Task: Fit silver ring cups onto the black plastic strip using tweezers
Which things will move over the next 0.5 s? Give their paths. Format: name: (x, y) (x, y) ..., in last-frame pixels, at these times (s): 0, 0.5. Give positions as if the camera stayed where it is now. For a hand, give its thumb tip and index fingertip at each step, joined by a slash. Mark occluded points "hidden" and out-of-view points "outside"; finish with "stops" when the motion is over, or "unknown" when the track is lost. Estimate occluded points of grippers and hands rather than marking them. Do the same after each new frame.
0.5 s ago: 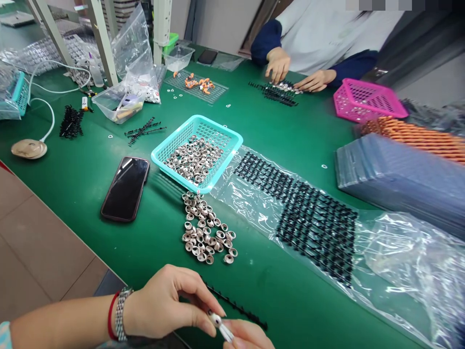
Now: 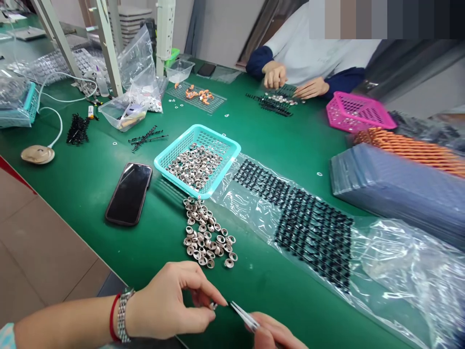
left hand: (211, 312)/(227, 306) (209, 241)/(211, 246)

